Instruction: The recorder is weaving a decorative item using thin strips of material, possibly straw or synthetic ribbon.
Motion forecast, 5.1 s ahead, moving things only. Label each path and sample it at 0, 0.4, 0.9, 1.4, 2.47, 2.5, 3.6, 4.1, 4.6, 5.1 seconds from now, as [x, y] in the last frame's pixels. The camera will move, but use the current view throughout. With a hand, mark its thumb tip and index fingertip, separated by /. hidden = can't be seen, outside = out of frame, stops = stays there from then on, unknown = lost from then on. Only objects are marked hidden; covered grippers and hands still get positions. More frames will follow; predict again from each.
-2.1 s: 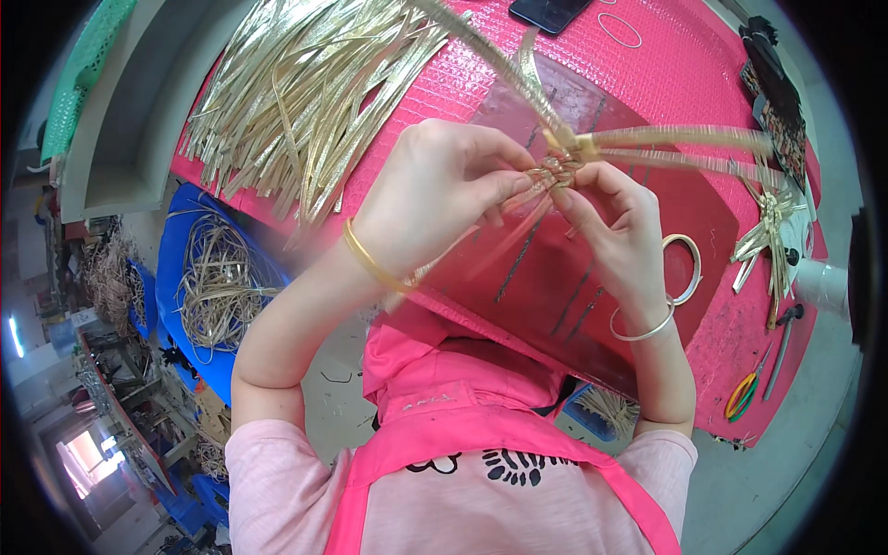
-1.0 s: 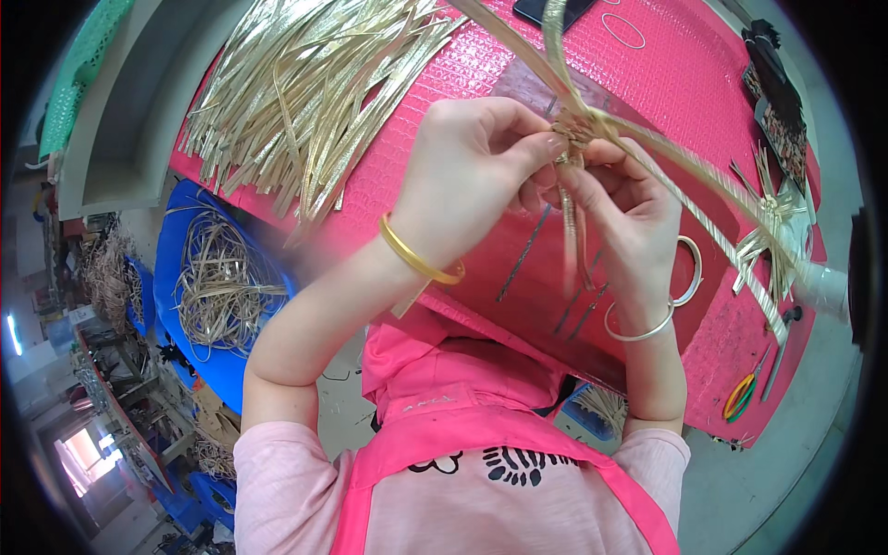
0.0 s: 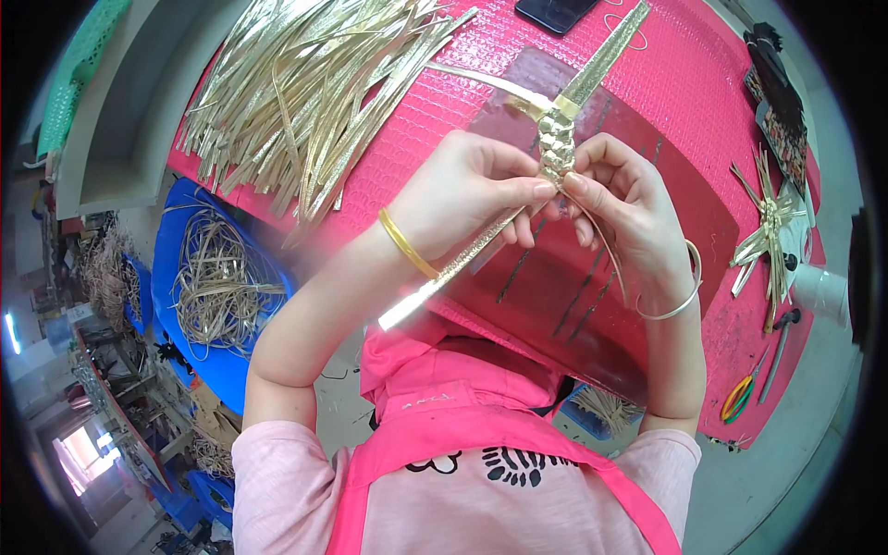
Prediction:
woven gold ribbon piece: [556, 144] [557, 168] [618, 246] [601, 250] [586, 196] [579, 184] [596, 205] [608, 229] [588, 195] [528, 206]
thin roll of masking tape: [687, 268] [687, 268] [672, 255] [658, 263] [706, 274] [723, 278] [627, 287] [637, 293] [625, 263] [622, 310]
left hand: [554, 185]/[556, 191] [546, 202]/[553, 210] [588, 278]/[593, 285] [568, 285]/[579, 280] [558, 239]/[566, 234] [558, 221]/[565, 218] [598, 225]/[601, 172] [562, 235]/[574, 222] [546, 228]/[542, 216] [530, 243]/[541, 224]
right hand: [570, 178]/[572, 177] [574, 199]/[576, 202] [713, 284]/[705, 238] [720, 273]/[705, 247] [646, 235]/[646, 236] [675, 225]/[673, 231] [587, 253]/[585, 231] [586, 268]/[591, 242] [575, 228]/[562, 221] [547, 256]/[565, 257]

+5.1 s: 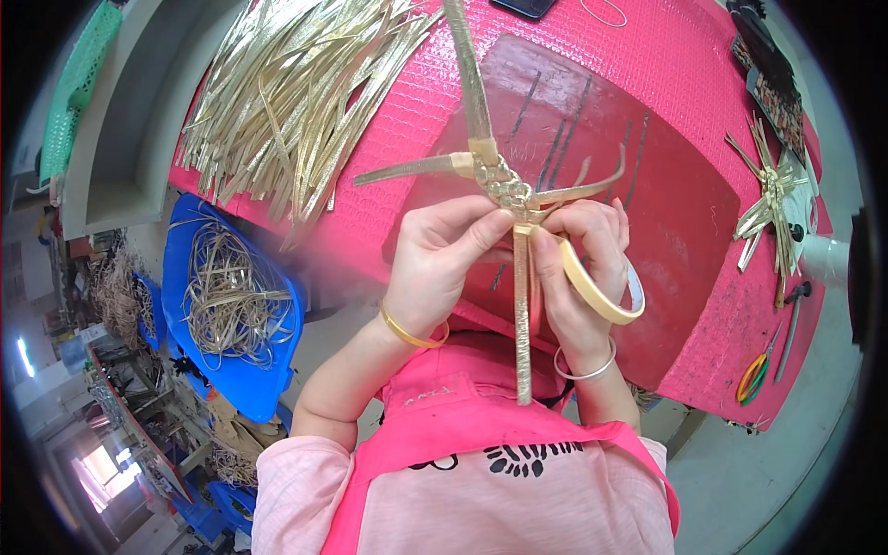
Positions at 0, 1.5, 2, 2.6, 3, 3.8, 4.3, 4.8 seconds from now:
woven gold ribbon piece: [505, 187] [476, 170] [442, 176] [470, 177] [496, 180] [497, 196] [504, 183] [518, 168]
thin roll of masking tape: [602, 282] [556, 133] [606, 161] [597, 231] [598, 267] [590, 260] [593, 275] [610, 246]
left hand: [509, 225]/[521, 205] [484, 220]/[480, 211] [488, 201]/[511, 205] [492, 212]/[514, 208] [490, 205]/[517, 201] [511, 224]/[531, 210] [504, 239]/[510, 211] [515, 213]/[528, 188]
right hand: [530, 236]/[548, 236] [483, 167]/[486, 148] [492, 172]/[512, 160] [506, 203]/[515, 227] [534, 219]/[532, 222] [527, 241]/[535, 219] [504, 242]/[531, 222] [550, 214]/[554, 225]

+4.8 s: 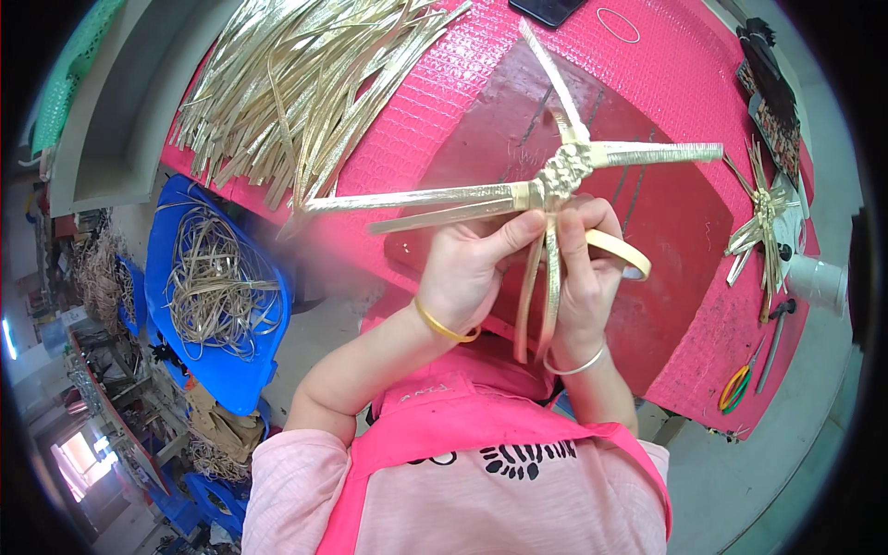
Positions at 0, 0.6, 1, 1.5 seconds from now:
woven gold ribbon piece: [561, 175] [640, 215] [779, 224] [795, 219]
thin roll of masking tape: [613, 255] [630, 248] stops
left hand: [533, 216]/[545, 194] [587, 249]/[595, 236] [639, 520]/[646, 500] [581, 543]/[589, 535]
right hand: [565, 220]/[567, 231] [640, 272]/[656, 233] [786, 234]/[794, 223] [582, 17]/[617, 15]

